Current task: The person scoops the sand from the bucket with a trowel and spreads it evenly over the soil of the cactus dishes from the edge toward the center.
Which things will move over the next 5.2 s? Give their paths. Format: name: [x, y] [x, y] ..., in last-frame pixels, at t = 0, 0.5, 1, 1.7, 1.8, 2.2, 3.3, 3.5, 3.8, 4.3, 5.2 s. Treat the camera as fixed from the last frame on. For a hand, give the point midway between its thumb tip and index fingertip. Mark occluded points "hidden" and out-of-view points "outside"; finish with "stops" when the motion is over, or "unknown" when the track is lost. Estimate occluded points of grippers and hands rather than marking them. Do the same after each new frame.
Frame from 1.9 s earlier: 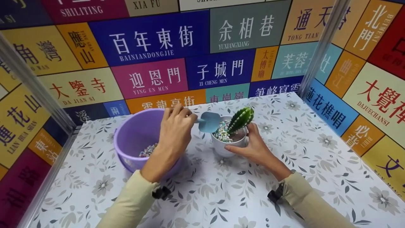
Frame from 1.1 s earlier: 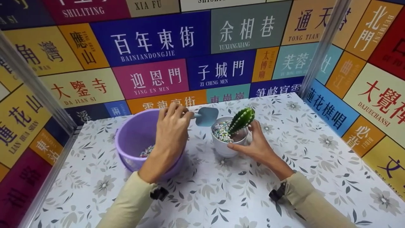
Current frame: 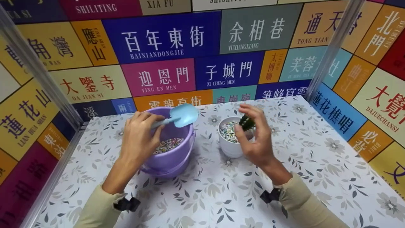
light blue trowel: [178, 117] [167, 121] [163, 129] [154, 147] [153, 147] [155, 146] [159, 143] [160, 143] [162, 144] [164, 143] [164, 136]
left hand: [169, 119] [158, 123] [154, 130] [149, 138] [149, 136] [150, 134] [155, 137] [158, 138] [162, 141] [163, 139] [156, 135]
right hand: [241, 116] [198, 132] [191, 127] stops

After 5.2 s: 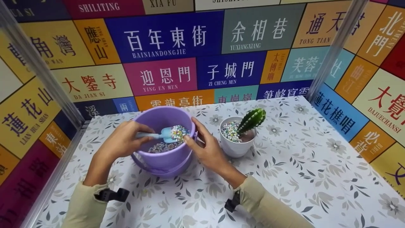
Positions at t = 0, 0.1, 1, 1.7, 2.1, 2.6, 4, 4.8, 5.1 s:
light blue trowel: [166, 135] [165, 134] [165, 129] [177, 127] [190, 127] [200, 128] [219, 135] stops
left hand: [158, 134] [158, 134] [155, 131] [167, 129] [180, 129] [193, 129] [213, 133] stops
right hand: [193, 124] [193, 124] [202, 132] [234, 140] [248, 144] [255, 133] [247, 134] stops

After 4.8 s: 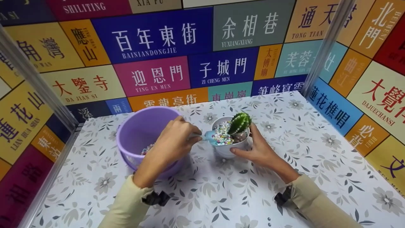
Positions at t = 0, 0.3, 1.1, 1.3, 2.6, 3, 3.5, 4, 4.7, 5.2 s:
light blue trowel: [211, 137] [210, 137] [209, 138] [209, 138] [205, 132] [204, 133] [204, 134] [203, 132] [205, 138] [208, 142]
left hand: [206, 135] [206, 135] [204, 135] [204, 136] [200, 130] [198, 131] [198, 133] [197, 131] [200, 138] [203, 140]

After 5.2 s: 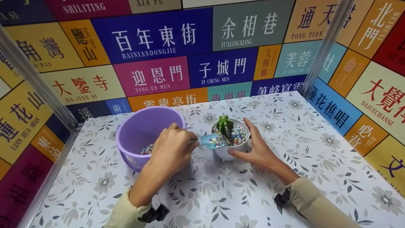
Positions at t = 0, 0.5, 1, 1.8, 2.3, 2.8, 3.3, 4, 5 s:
light blue trowel: [208, 141] [216, 144] [221, 143] [221, 144] [207, 140] [204, 128] [210, 118] [211, 113] [164, 120]
left hand: [203, 139] [211, 142] [216, 140] [215, 140] [201, 135] [197, 124] [201, 115] [200, 112] [155, 121]

